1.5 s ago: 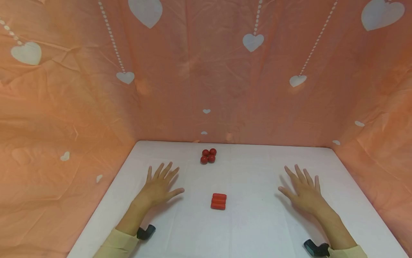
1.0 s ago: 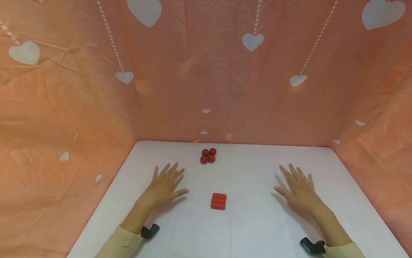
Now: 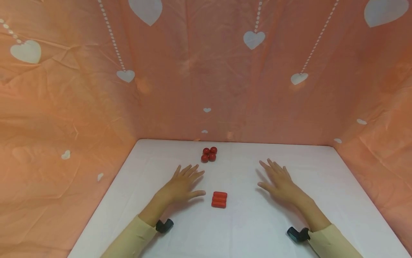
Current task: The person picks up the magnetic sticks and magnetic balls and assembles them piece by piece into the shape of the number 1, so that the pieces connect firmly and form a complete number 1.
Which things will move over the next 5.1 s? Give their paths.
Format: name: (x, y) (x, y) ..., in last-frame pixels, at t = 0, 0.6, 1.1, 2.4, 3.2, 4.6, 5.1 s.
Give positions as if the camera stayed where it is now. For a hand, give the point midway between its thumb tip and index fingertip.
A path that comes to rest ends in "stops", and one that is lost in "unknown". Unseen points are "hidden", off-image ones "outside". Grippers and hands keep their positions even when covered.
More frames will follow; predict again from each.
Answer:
left hand: (202, 183) (209, 185) (212, 187) (218, 192) (219, 194) (216, 192) (215, 192)
right hand: (257, 173) (248, 172) (240, 170) (225, 163) (217, 161) (211, 158) (210, 158)

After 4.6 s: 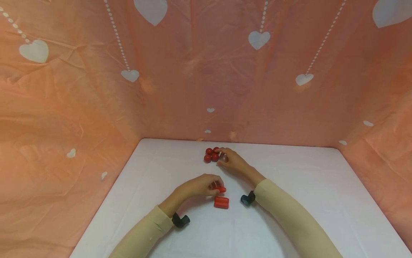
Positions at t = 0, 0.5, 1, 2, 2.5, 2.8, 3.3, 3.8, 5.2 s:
red magnetic stick: (220, 190) (219, 190) (221, 186) (224, 178) (223, 173) (223, 170) (224, 171) (225, 172) (228, 173)
red magnetic ball: (215, 158) (216, 157) (219, 159) (231, 157) (234, 158) (235, 160) (236, 162) (234, 165) (233, 166)
left hand: (218, 192) (218, 192) (220, 190) (222, 182) (223, 177) (222, 174) (224, 174) stops
right hand: (214, 158) (213, 158) (216, 160) (229, 158) (231, 159) (232, 161) (233, 163) (231, 166) (229, 167)

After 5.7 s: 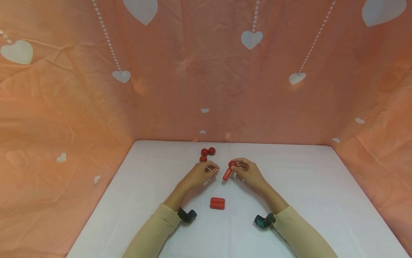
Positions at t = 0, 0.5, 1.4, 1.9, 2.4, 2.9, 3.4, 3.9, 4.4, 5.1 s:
red magnetic ball: (203, 159) (203, 159) (203, 159) (203, 160) (203, 160) (204, 162) (206, 165) (207, 167) (211, 171) (216, 176)
left hand: (216, 171) (208, 166) (201, 160) (201, 160) (201, 161) (201, 162) (203, 165) (206, 168) (209, 172) (214, 178)

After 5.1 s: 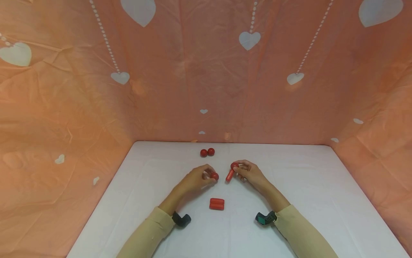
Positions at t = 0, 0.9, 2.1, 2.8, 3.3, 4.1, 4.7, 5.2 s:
red magnetic ball: (215, 176) (220, 181) (222, 183) (223, 184) (223, 183) stops
left hand: (213, 179) (217, 183) (220, 184) (221, 185) (221, 185) (221, 185) (221, 184) (219, 183)

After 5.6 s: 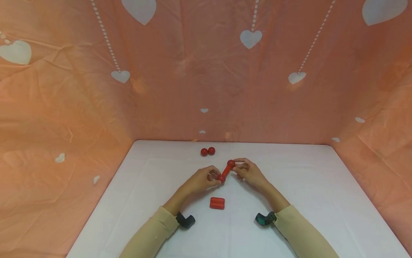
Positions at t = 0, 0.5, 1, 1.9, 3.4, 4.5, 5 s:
red magnetic stick: (226, 171) (224, 171) (224, 172) (225, 172) (229, 168) (233, 164) (234, 164)
red magnetic ball: (231, 163) (229, 164) (229, 164) (230, 164) (232, 162) (237, 158) (238, 157)
red magnetic ball: (221, 178) (220, 178) (220, 178) (221, 177) (224, 174) (228, 169) (229, 169)
left hand: (219, 181) (218, 179) (217, 179) (217, 179) (216, 184) (216, 199) (216, 201)
right hand: (231, 166) (229, 167) (224, 173) (221, 177) (222, 174) (226, 169) (227, 169)

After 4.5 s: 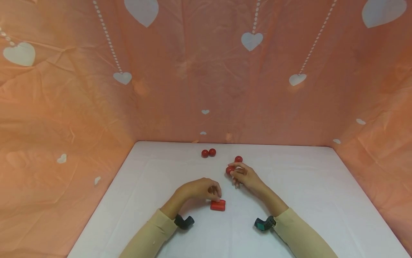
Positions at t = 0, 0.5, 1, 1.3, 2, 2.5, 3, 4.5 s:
red magnetic stick: (218, 202) (218, 202) (219, 202) (219, 202) (219, 199) (220, 193) (220, 185) (224, 179)
left hand: (217, 200) (217, 203) (217, 203) (217, 203) (217, 200) (218, 196) (218, 189) (222, 180)

